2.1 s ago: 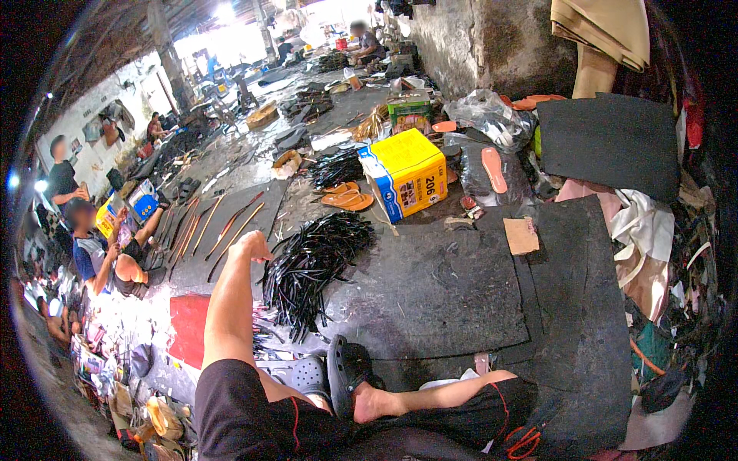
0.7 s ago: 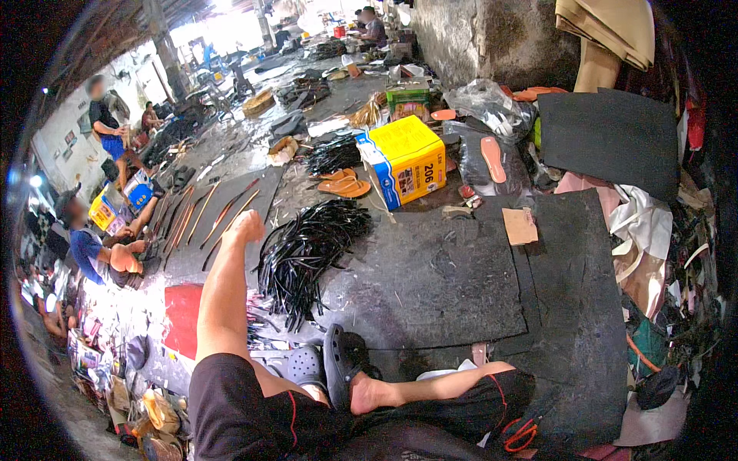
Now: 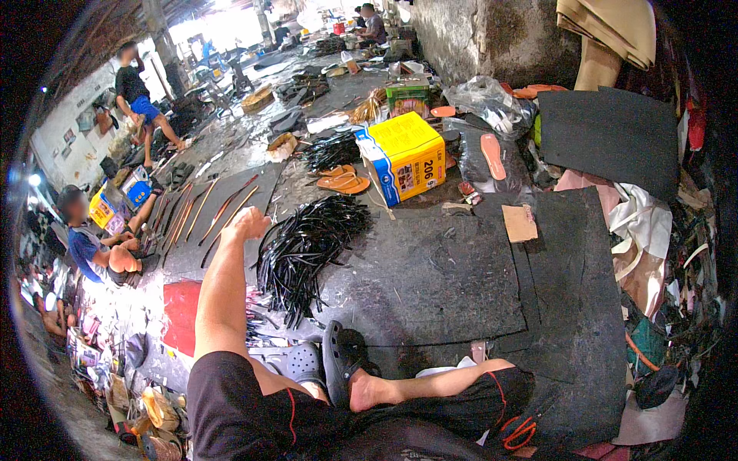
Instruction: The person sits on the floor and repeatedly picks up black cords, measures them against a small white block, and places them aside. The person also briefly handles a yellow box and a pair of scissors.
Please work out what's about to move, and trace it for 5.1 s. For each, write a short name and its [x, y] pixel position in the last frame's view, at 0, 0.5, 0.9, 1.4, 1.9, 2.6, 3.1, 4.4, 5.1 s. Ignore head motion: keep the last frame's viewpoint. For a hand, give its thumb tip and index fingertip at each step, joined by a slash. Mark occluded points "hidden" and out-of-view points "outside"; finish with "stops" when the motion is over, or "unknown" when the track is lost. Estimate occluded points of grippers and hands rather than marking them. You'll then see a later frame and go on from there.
left hand: [265, 226]/[258, 230] [266, 233]/[256, 231] [262, 226]/[256, 232] [267, 226]/[259, 235] [261, 226]/[254, 228] [266, 225]/[258, 236] [263, 225]/[255, 229] [276, 345]/[282, 344] [225, 324]/[231, 313]
right hand: [359, 401]/[367, 399] [363, 401]/[365, 399] [366, 401]/[367, 399] [358, 400]/[365, 398] [362, 402]/[366, 400] [361, 401]/[363, 400] [364, 401]/[365, 401] [389, 414]/[388, 406] [506, 447]/[522, 440]

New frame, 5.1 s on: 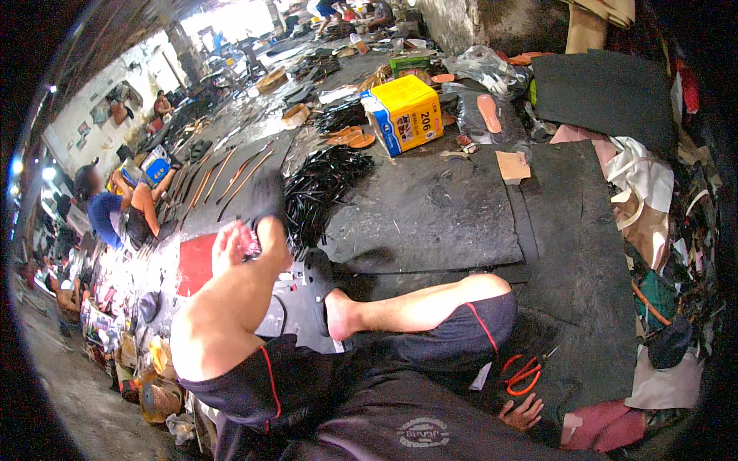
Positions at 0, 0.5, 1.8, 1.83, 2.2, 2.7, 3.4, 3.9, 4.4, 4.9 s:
left hand: [233, 230]/[240, 224] [252, 216]/[262, 204] [384, 260]/[383, 251] [378, 251]/[377, 242] [318, 177]/[308, 162] [331, 214]/[314, 176] [304, 197]/[298, 184] [254, 145]/[256, 149] [383, 235]/[383, 233] [345, 250]/[352, 247]
right hand: [511, 401]/[527, 392] [519, 400]/[539, 391] [563, 353]/[570, 351] [567, 335]/[575, 330] [453, 156]/[457, 148] [404, 197]/[414, 186] [391, 201]/[400, 193] [394, 202]/[403, 194] [380, 214]/[384, 214] [395, 229]/[397, 226]

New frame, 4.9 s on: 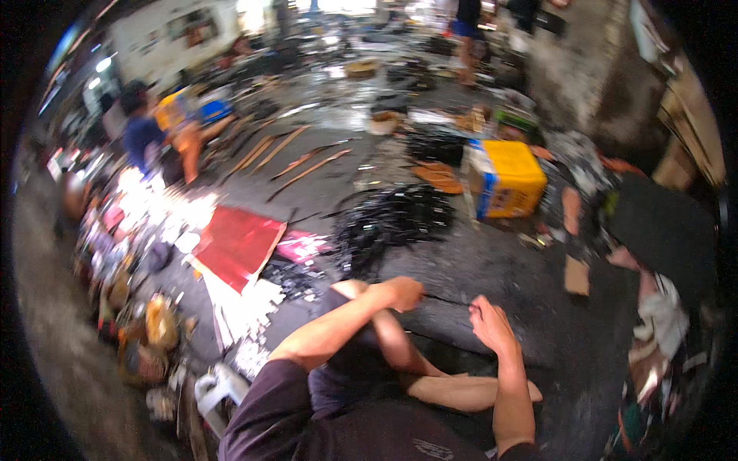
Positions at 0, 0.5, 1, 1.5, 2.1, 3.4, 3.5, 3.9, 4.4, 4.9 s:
pair of black straps: [445, 300] [464, 295] [479, 292] [485, 300] [483, 301] [500, 317] [501, 317] [499, 317] [484, 295] [494, 307]
left hand: [412, 307]/[418, 305] [439, 280]/[434, 285] [421, 273]/[418, 278] [419, 278]/[418, 277] [413, 284]/[412, 284] [440, 288]/[442, 285] [440, 288]/[442, 286] [438, 287]/[441, 286] [415, 273]/[414, 266] [485, 308]/[484, 315]
right hand: [474, 313]/[475, 309] [492, 307]/[492, 311] [536, 313]/[538, 319] [548, 317]/[549, 322] [551, 317]/[550, 320] [567, 342]/[566, 347] [567, 342]/[565, 348] [566, 342]/[564, 348] [560, 309]/[558, 313] [509, 303]/[506, 304]

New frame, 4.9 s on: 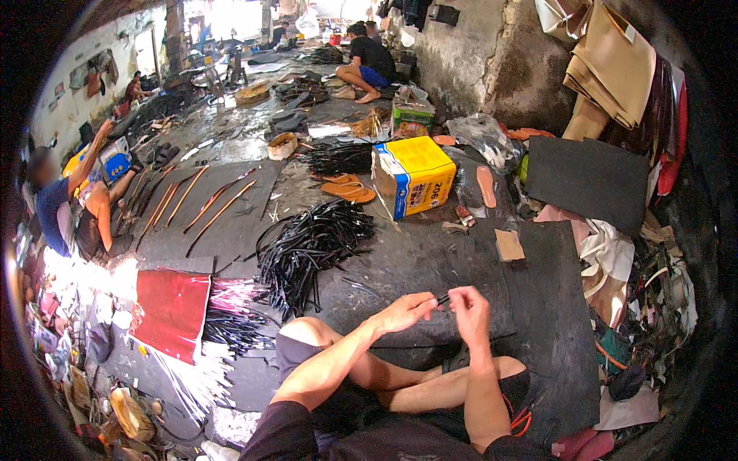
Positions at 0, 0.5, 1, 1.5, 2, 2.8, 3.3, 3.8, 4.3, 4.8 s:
pair of black straps: [443, 301] [452, 279] [441, 293] [423, 297] stops
tan cardboard piece: [509, 244] [509, 244] [509, 244] [509, 246] [542, 248] [539, 269] stops
small white plastic tub: hidden hidden hidden hidden [503, 250] [499, 247] [456, 248] stops
left hand: [434, 305]/[435, 310] [383, 287]/[383, 290] [376, 301]/[377, 300] [369, 305]/[371, 300] [364, 304]/[366, 301] [369, 306]/[371, 303] stops
right hand: [456, 293]/[453, 294] [518, 268]/[512, 270] [497, 282]/[497, 285] [500, 268]/[510, 254] [538, 259]/[550, 261] [493, 254]/[509, 252] [454, 263]/[478, 246] [447, 261]/[461, 246] stops

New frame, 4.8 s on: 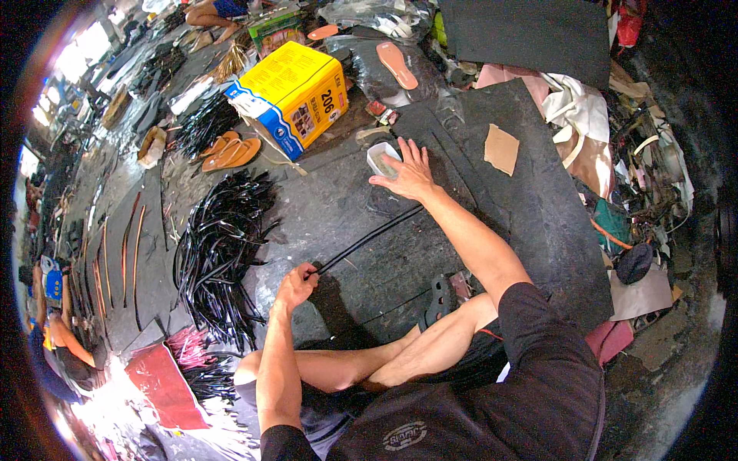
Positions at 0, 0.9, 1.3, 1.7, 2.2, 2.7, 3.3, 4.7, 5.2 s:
left hand: [315, 275]/[314, 272] [313, 271]/[314, 266] [307, 259]/[308, 269] [305, 264]/[306, 274] [307, 263]/[308, 272] [308, 271]/[309, 271] stops
right hand: [373, 183]/[386, 157] [453, 164]/[453, 153] [452, 205]/[450, 189] [436, 210]/[433, 192] [435, 212]/[429, 196] [408, 238]/[395, 215] [409, 185]/[413, 167] [377, 191]/[387, 160] [374, 184]/[389, 170]

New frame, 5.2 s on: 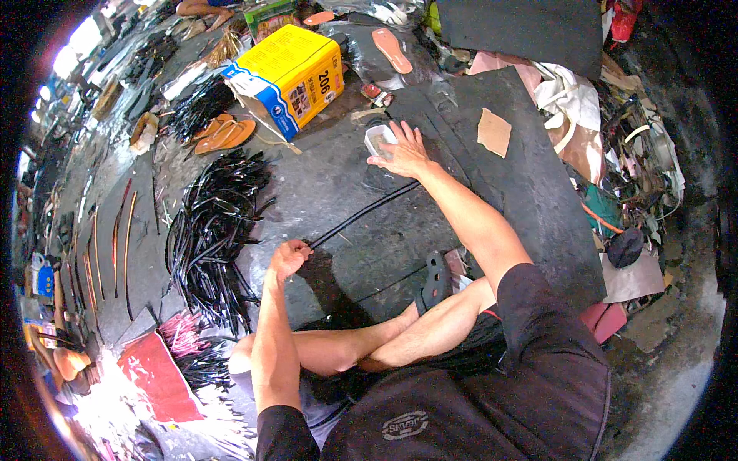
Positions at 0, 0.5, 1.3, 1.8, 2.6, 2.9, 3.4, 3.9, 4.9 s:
left hand: [307, 250]/[307, 251] [306, 247]/[308, 250] [311, 245]/[311, 247] [315, 246]/[314, 243] [312, 247]/[315, 240] [309, 247]/[310, 243] [305, 248]/[305, 244] [306, 246]/[306, 243] [268, 233]/[271, 230]
right hand: [370, 162]/[383, 150] [408, 179]/[402, 166] [418, 173]/[425, 158] [373, 167]/[385, 147] [337, 254]/[324, 233] [384, 204]/[392, 188] [374, 168]/[386, 149] [355, 235]/[354, 208] [303, 283]/[282, 260]

